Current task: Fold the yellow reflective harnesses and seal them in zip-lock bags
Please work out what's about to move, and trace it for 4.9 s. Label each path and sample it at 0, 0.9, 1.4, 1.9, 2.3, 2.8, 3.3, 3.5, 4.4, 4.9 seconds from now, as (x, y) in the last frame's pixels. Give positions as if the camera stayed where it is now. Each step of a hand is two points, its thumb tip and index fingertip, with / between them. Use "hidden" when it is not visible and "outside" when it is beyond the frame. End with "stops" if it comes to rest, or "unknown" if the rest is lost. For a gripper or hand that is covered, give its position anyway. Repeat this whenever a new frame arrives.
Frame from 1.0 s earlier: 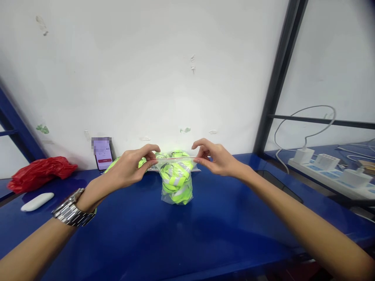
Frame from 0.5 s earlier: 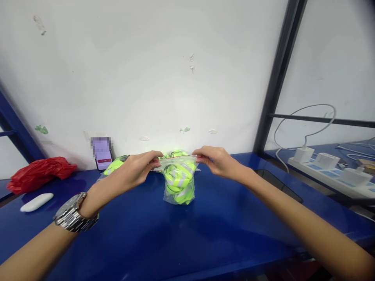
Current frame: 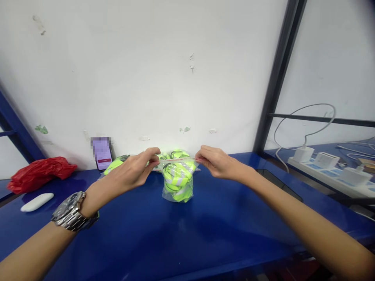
zip-lock bag packed with a yellow harness: (178, 180) (178, 181) (177, 181) (178, 182) (177, 182) (177, 185) (177, 185) (177, 185) (176, 185) (172, 188)
left hand: (154, 165)/(160, 155) (155, 165)/(159, 157) (161, 165)/(162, 169) (160, 168)/(163, 171) (166, 168)/(165, 170) (169, 170)/(169, 171) (170, 170)/(169, 173) (173, 170)/(170, 173) (173, 169)/(171, 174) (160, 172)/(171, 176)
right hand: (200, 161)/(200, 165) (199, 162)/(202, 166) (199, 162)/(197, 166) (200, 165)/(200, 169) (195, 165)/(195, 167) (185, 167)/(187, 168) (184, 167)/(186, 171) (184, 168)/(185, 172) (190, 165)/(189, 169) (192, 168)/(190, 171)

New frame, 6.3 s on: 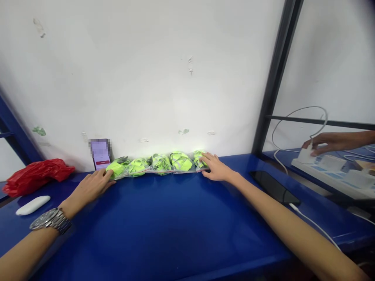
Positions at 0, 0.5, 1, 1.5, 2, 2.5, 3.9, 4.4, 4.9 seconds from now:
yellow reflective harness with black buckle: (117, 168) (99, 153) (167, 180) (166, 182) (170, 187) (171, 184) (168, 190) (186, 188) (173, 195)
clear zip-lock bag: (116, 169) (98, 155) (167, 183) (167, 182) (171, 188) (174, 182) (169, 188) (122, 160) (130, 159)
left hand: (117, 179)/(113, 180) (93, 152)/(94, 155) (174, 195)/(171, 207) (169, 197)/(165, 205) (164, 194)/(167, 196) (159, 179)/(161, 182) (147, 178)/(147, 185) (98, 165)/(102, 171) unknown
right hand: (205, 173)/(199, 162) (197, 163)/(194, 157) (172, 192)/(179, 198) (175, 197)/(180, 200) (181, 183)/(177, 179) (188, 173)/(196, 174) (175, 190)/(177, 188) (194, 177)/(195, 178) (184, 184)/(183, 175)

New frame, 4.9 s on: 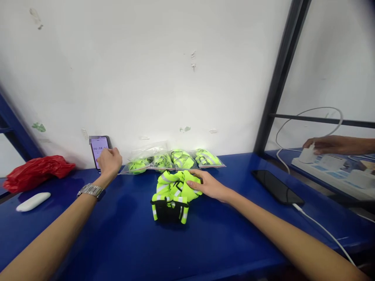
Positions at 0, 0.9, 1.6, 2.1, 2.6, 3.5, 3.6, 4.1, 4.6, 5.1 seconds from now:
yellow reflective harness with black buckle: (175, 194) (178, 184) (171, 164) (177, 169) (186, 178) (169, 157) (182, 167) (183, 178) (176, 170) (176, 173)
clear zip-lock bag: (129, 156) (147, 153) stops
right hand: (186, 183)/(184, 174) (202, 168)/(197, 161) (196, 184)/(189, 167) (234, 165)/(230, 163) unknown

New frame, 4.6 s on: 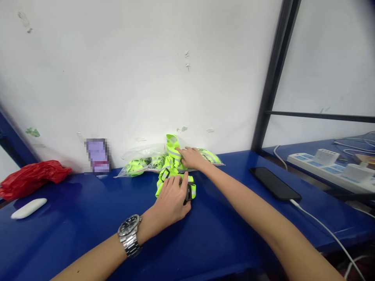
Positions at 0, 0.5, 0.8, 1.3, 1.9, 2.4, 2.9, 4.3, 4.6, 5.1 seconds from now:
yellow reflective harness with black buckle: (173, 170) (173, 174) (171, 172) (172, 175) (172, 176) (173, 173) (173, 173) (165, 168) (166, 168) (173, 169)
left hand: (186, 199)/(188, 175) (177, 205)/(174, 191) (177, 204)/(176, 184) (174, 208)/(175, 186) (169, 204)/(169, 183) (166, 200)/(164, 176) (173, 207)/(173, 181) (169, 169)/(165, 168) (168, 172)/(166, 168) (169, 178)/(170, 178)
right hand: (184, 158)/(176, 147) (188, 177)/(184, 166) (184, 205)/(173, 188) (181, 207)/(182, 199) (184, 202)/(176, 183) (189, 194)/(182, 173) (184, 205)/(175, 180) (174, 213)/(171, 213) (178, 181)/(169, 178) (185, 177)/(185, 174)

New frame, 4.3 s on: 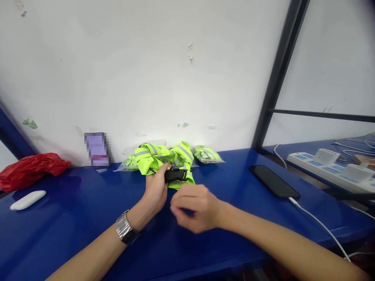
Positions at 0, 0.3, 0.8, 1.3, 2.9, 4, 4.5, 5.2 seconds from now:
yellow reflective harness with black buckle: (166, 162) (166, 162) (173, 164) (177, 164) (184, 174) (180, 177) (176, 167) (177, 169)
left hand: (170, 164)/(166, 162) (168, 167)/(167, 163) (170, 173)/(170, 174) (172, 183)/(175, 179) (182, 193)/(188, 194) (176, 193)/(182, 191) (174, 195)/(177, 188) unknown
right hand: (175, 207)/(171, 207) (179, 176)/(170, 173) (185, 173)/(185, 170) (189, 179)/(186, 177) (173, 207)/(172, 199) (177, 184)/(173, 177) (174, 154)/(174, 145) (176, 202)/(168, 182)

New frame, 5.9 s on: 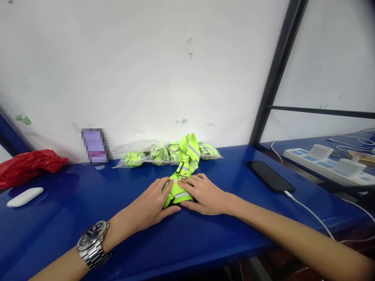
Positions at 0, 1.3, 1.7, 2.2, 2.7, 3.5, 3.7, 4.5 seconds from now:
yellow reflective harness with black buckle: (184, 173) (176, 174) (177, 170) (178, 169) (177, 169) (172, 181) (173, 181) (177, 179)
left hand: (177, 208)/(177, 186) (179, 188)/(170, 186) (174, 183)/(175, 185) (178, 198)/(182, 181) (166, 187)/(174, 185) (172, 183)/(172, 183) (173, 182)/(173, 183) (175, 202)/(180, 177)
right hand: (183, 206)/(177, 185) (179, 208)/(178, 184) (179, 203)/(182, 184) (180, 192)/(181, 183) (181, 190)/(182, 185) (183, 186)/(178, 175) (178, 205)/(174, 181) (178, 196)/(179, 183)

